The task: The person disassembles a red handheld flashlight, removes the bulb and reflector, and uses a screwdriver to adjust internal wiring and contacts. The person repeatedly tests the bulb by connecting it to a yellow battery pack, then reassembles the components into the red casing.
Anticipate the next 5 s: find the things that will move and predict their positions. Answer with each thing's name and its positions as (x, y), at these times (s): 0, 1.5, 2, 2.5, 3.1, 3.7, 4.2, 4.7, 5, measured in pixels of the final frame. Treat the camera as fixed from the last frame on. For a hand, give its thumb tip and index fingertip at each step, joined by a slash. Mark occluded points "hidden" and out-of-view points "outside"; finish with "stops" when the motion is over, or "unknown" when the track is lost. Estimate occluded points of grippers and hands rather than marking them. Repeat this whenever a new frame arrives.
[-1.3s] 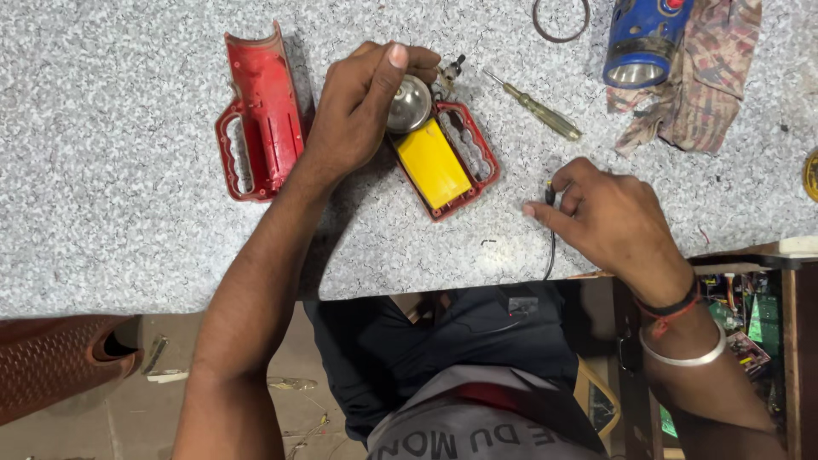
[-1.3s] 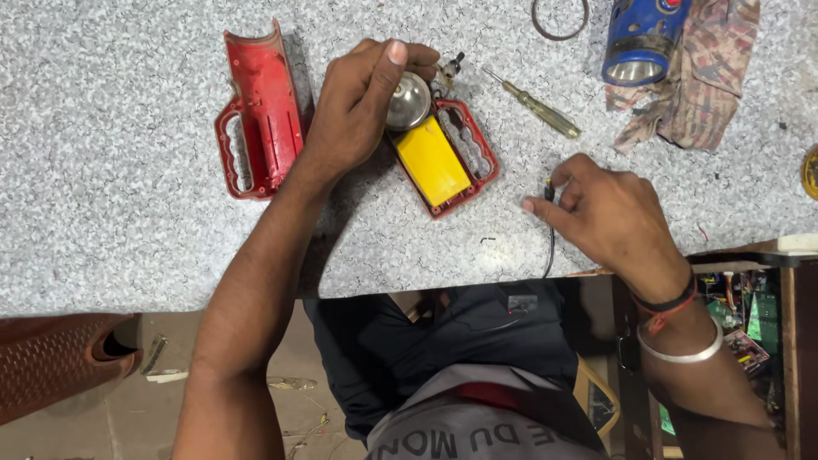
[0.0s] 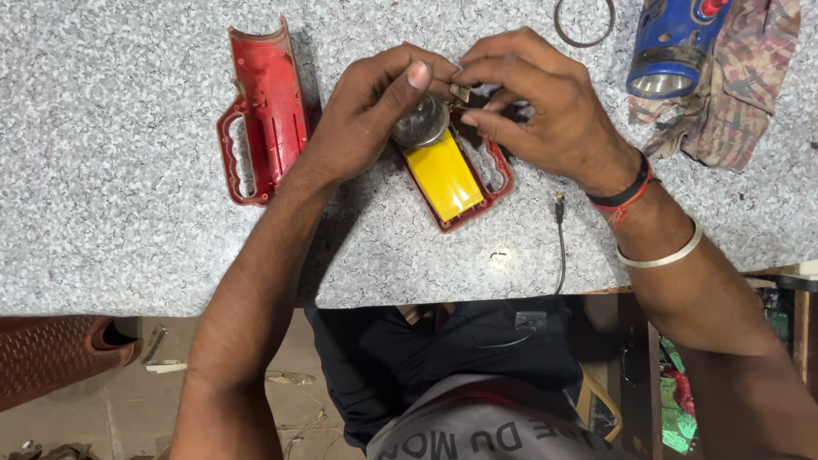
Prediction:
red flashlight casing half with wiring: (473, 166) (542, 96) (562, 60) (562, 60) (533, 47) (536, 56) (535, 46) (538, 61) (544, 71)
yellow battery pack: (442, 174) (442, 174) (442, 174) (442, 174) (483, 122) (468, 135) (473, 145) (487, 143) (499, 133)
silver reflector with bulb: (421, 120) (477, 53) (496, 31) (466, 17) (447, 40) (433, 42) (423, 54) (425, 67) (447, 68)
small toggle switch board: (461, 89) outside outside outside outside stops
black charging cable: (561, 243) (561, 243) (600, 210) (603, 125) (585, 148) (570, 150) (580, 161) (590, 157) (596, 150)
left hand: (423, 71)/(452, 76) outside outside outside (430, 11)/outside outside (457, 1)/outside (462, 18)/outside (460, 13)/outside
right hand: (470, 120)/(465, 85) (509, 32)/outside (593, 175)/(630, 145) outside (533, 28)/(531, 8) (524, 46)/(502, 38) (521, 64)/(516, 47) stops

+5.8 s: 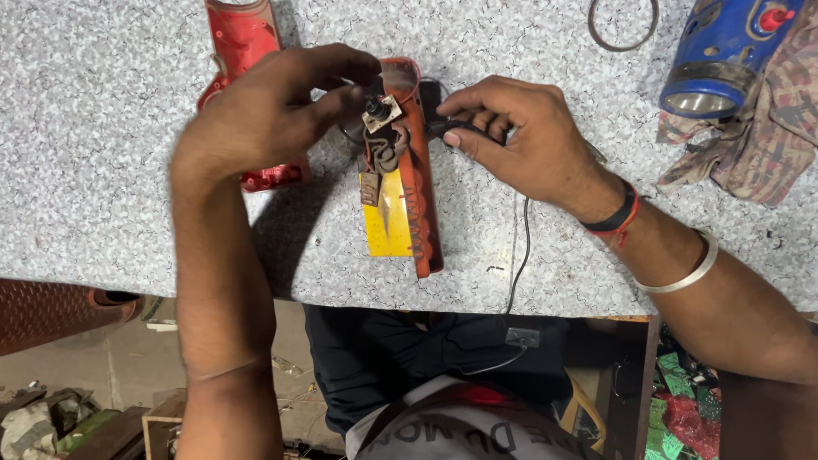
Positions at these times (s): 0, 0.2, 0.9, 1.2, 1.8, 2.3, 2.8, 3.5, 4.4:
silver reflector with bulb: (353, 125) (358, 114) (337, 3) (407, 26) outside outside outside (433, 24) (422, 33)
small toggle switch board: (380, 111) (380, 111) (380, 111) (380, 111) (380, 111) hidden hidden (472, 69) (464, 50)
black charging cable: (527, 224) (527, 224) (530, 218) (530, 211) (523, 199) stops
left hand: (359, 104)/(375, 67) (343, 146)/(366, 84) (315, 3)/outside (417, 55)/outside outside outside outside (471, 42)/outside (458, 42)/(465, 9)
right hand: (449, 140)/(445, 111) (446, 139)/(442, 113) (439, 126)/(438, 110) (450, 121)/(452, 99) (508, 58)/(487, 51) (421, 115)/(412, 81) (401, 101)/(423, 61) (492, 86)/(489, 55) (491, 61)/(504, 30)

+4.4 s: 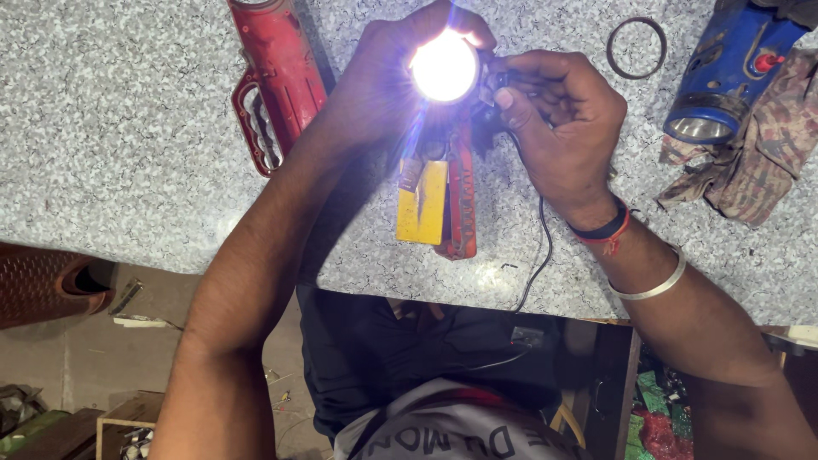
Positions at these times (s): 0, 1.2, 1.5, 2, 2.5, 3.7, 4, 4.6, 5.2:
red flashlight casing half with wiring: (460, 179) (460, 179) (460, 179) (460, 179) (460, 179) (437, 179) (431, 180) stops
silver reflector with bulb: (445, 66) (442, 70) (433, 48) (400, 5) (395, 6) hidden hidden hidden hidden
small toggle switch board: (492, 87) (488, 82) (481, 95) (486, 93) (485, 93) (388, 100) (364, 91) stops
black charging cable: (543, 217) (543, 217) (543, 217) (543, 217) (543, 217) (543, 217) (543, 217) (510, 207) (503, 227)
left hand: (477, 78)/(485, 49) (465, 30)/(487, 40) (434, 14)/outside outside/(411, 17) (410, 1)/outside (386, 138)/(426, 75) (362, 129)/(401, 87) (352, 124)/(380, 94) (355, 127)/(382, 96)
right hand: (503, 97)/(517, 71) (502, 87)/(509, 58) (484, 104)/(502, 64) (489, 103)/(504, 60) (487, 104)/(501, 60) (460, 168)/(452, 117) (478, 118)/(458, 96) (447, 122)/(432, 112) (428, 143)/(432, 123)

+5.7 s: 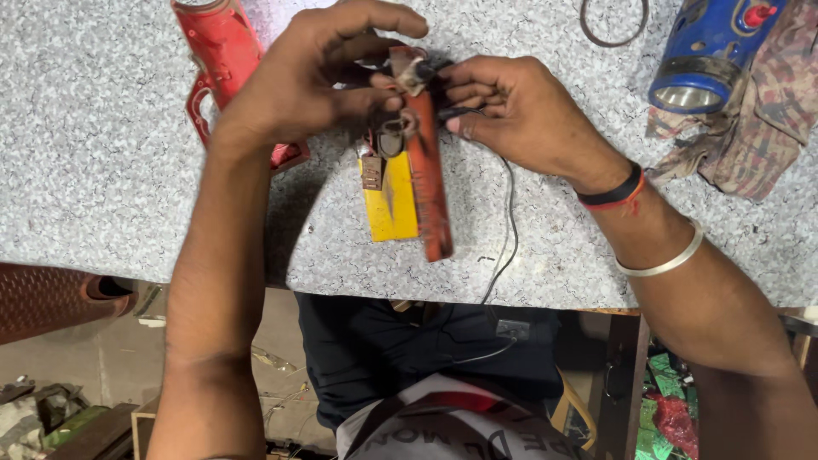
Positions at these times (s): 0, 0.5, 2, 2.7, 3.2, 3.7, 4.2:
red flashlight casing half with wiring: (424, 160) (474, 175) (527, 180) (525, 179) stops
small toggle switch board: (413, 72) (447, 68) (438, 98) stops
left hand: (397, 106)/(416, 35) (446, 70)/(457, 24) (483, 129)/(464, 106) (475, 130)/(464, 102) (472, 131)/(463, 104) (469, 132)/(455, 109) (467, 134)/(453, 108)
right hand: (443, 127)/(429, 84) (479, 146)/(459, 61) (551, 135)/(487, 72) stops

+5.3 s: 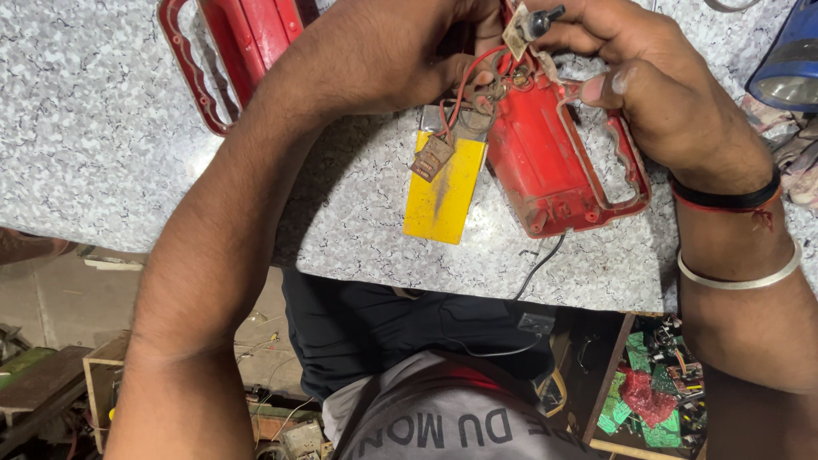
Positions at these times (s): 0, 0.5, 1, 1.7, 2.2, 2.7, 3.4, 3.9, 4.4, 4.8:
red flashlight casing half with wiring: (542, 143) (536, 141) (531, 141) (528, 140) (516, 164) (520, 151) (516, 148) stops
yellow battery pack: (444, 181) (444, 181) (444, 181) (444, 181) (444, 181) (444, 181) (444, 181) (444, 181) (444, 181) (428, 175)
left hand: (488, 78)/(477, 53) (479, 76)/(475, 56) (488, 67)/(468, 47) (476, 72)/(480, 47) (492, 86)/(482, 41) (483, 79)/(483, 56) (473, 78)/(493, 52) (484, 75)/(495, 45) (470, 91)/(462, 66) (481, 87)/(453, 57)
right hand: (591, 95)/(528, 4) (571, 86)/(521, 5) (563, 83)/(518, 10) (574, 88)/(520, 0) (539, 135)/(554, 111) (554, 112)/(533, 72) (546, 114)/(529, 60) (543, 114)/(525, 62) (551, 117)/(523, 67) (555, 115)/(523, 65)

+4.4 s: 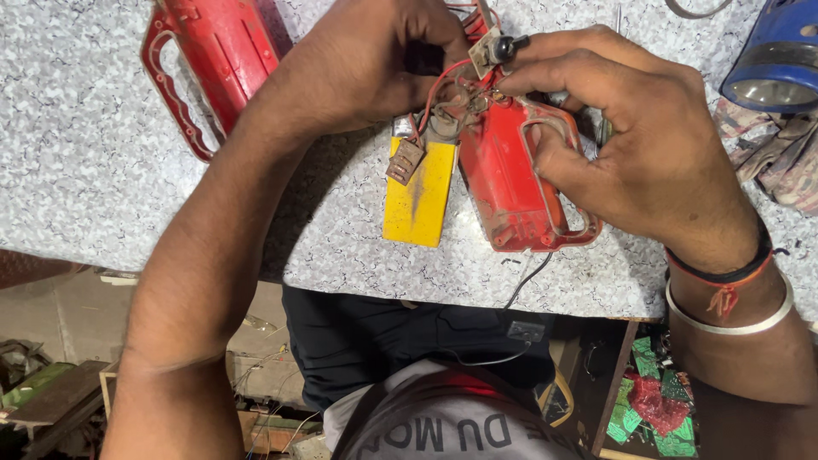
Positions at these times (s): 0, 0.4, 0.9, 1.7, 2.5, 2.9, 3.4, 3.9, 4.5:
yellow battery pack: (419, 185) (427, 190) (426, 191) (426, 191) (426, 193) (432, 203) (429, 198) (423, 199) (420, 198)
left hand: (468, 105)/(459, 82) (479, 101)/(450, 74) (482, 92)/(457, 61) (480, 101)/(457, 64) (472, 93)/(465, 63) (463, 99)/(461, 57) (479, 101)/(471, 63) (485, 108)/(472, 73) (482, 114)/(461, 74)

